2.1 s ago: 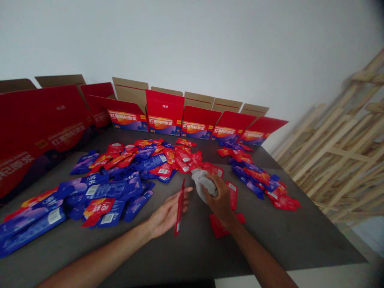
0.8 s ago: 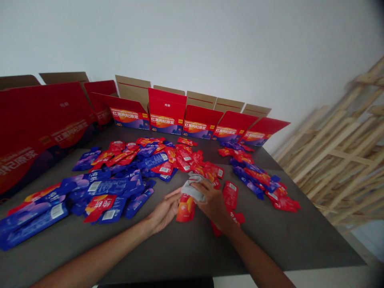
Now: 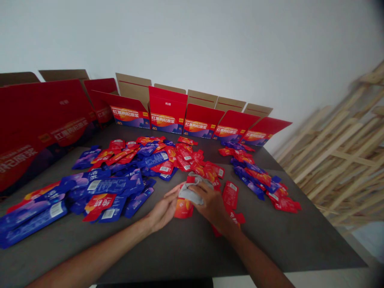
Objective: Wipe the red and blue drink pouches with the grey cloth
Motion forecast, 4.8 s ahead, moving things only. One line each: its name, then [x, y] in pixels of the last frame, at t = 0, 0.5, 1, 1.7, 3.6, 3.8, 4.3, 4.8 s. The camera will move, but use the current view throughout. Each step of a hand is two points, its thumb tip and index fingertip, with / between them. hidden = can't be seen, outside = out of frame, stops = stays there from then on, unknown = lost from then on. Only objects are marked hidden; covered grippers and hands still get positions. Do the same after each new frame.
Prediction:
grey cloth: [193, 191] [189, 200] [196, 188] [193, 191] hidden [233, 160] [200, 193] [199, 194]
red drink pouch: [185, 202] [181, 192] [186, 202] [183, 201] hidden hidden hidden hidden
left hand: [182, 191]/[187, 181] [177, 185]/[181, 175] [184, 193]/[189, 183] [182, 191]/[187, 183] [181, 191]/[187, 188] [183, 193]/[189, 194] [163, 188]/[163, 181] [143, 186]/[140, 175]
right hand: [192, 200]/[187, 188] [186, 215]/[178, 203] [195, 196]/[191, 184] [193, 199]/[188, 188] unknown

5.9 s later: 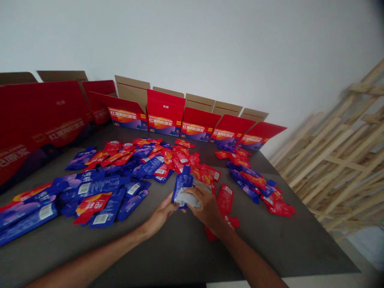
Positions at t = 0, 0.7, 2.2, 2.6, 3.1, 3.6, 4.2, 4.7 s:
grey cloth: [191, 196] [196, 190] [193, 193] [194, 192] [195, 193] [189, 196] [197, 189] [190, 198]
blue drink pouch: [182, 189] [186, 196] [184, 195] [183, 199] [177, 193] [176, 187] [185, 200] [179, 190]
left hand: [181, 202]/[186, 190] [178, 198]/[184, 190] [176, 194]/[186, 191] [180, 199]/[187, 193] [178, 195]/[182, 187] [173, 189]/[175, 181] [183, 202]/[189, 192] [174, 191]/[177, 181]
right hand: [189, 202]/[184, 193] [195, 194]/[191, 184] [192, 198]/[189, 187] [192, 198]/[190, 189] [192, 201]/[190, 191] [186, 206]/[182, 195] [197, 194]/[193, 183] [184, 211]/[178, 199]

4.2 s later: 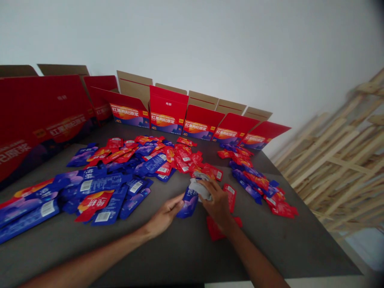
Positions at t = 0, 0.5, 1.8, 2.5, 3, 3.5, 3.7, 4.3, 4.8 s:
grey cloth: [200, 188] [193, 197] [204, 197] [238, 164] [231, 167] [223, 172] [219, 174] [204, 191] [205, 191]
blue drink pouch: [189, 200] [183, 189] [185, 193] [239, 146] [229, 147] [220, 148] stops
left hand: [185, 202]/[192, 191] [177, 190]/[180, 179] [180, 193]/[184, 184] [190, 212]/[190, 206] [192, 214]/[189, 212] [170, 187]/[176, 186] [156, 183]/[154, 173] [146, 186]/[135, 173] [133, 172]/[128, 173]
right hand: [200, 193]/[196, 182] [187, 210]/[180, 198] [197, 192]/[197, 183] [243, 151]/[241, 153] unknown

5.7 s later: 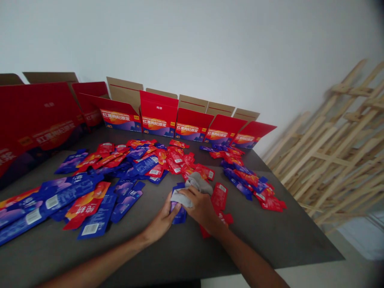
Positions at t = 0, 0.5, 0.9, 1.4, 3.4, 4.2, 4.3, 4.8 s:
grey cloth: [191, 191] [186, 199] [191, 190] [188, 199] [184, 197] [186, 194] [187, 192] [179, 203]
blue drink pouch: [179, 204] [173, 198] [178, 207] [176, 199] [171, 215] [173, 211] [173, 212] [168, 202]
left hand: [180, 205]/[178, 189] [168, 191]/[175, 187] [173, 194]/[180, 191] [172, 193]/[179, 187] [174, 203]/[178, 206] [173, 195]/[180, 205] [174, 195]/[181, 206] [168, 191]/[177, 193]
right hand: [182, 203]/[178, 192] [178, 221]/[170, 209] [186, 200]/[182, 188] [181, 217]/[173, 207] [176, 217]/[170, 204] [181, 206]/[177, 195] [184, 202]/[180, 191] [175, 224]/[169, 211]

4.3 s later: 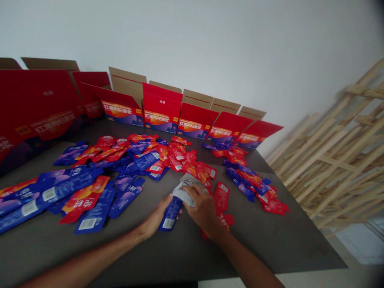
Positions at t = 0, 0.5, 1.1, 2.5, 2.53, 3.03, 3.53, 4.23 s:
grey cloth: [188, 190] [179, 201] [184, 194] [189, 210] [189, 209] [213, 160] [214, 157] [201, 170]
blue drink pouch: [173, 210] [168, 199] [172, 206] [172, 199] [173, 199] [214, 147] hidden hidden
left hand: [174, 193]/[181, 204] [168, 188]/[177, 191] [174, 191]/[178, 196] [171, 187]/[175, 185] [171, 186]/[175, 184] [169, 186]/[178, 185] [174, 192]/[180, 190] [138, 184]/[125, 180]
right hand: [184, 200]/[180, 189] [175, 222]/[169, 209] [183, 203]/[179, 190] [179, 206]/[178, 201] [180, 205]/[179, 201] [219, 147]/[218, 148] [221, 144]/[221, 145] [207, 157]/[206, 157]

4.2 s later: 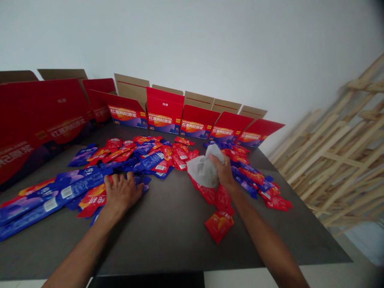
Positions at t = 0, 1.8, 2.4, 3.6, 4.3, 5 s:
grey cloth: [205, 168] [181, 201] [189, 187] [182, 200] [190, 186] [186, 193]
blue drink pouch: hidden hidden [178, 200] [172, 191] [176, 198] [174, 195]
right hand: [210, 155]/[208, 156] [175, 220]/[168, 206] [188, 195]/[184, 183] [177, 216]/[171, 203] [190, 193]/[186, 182] [184, 205]/[177, 193]

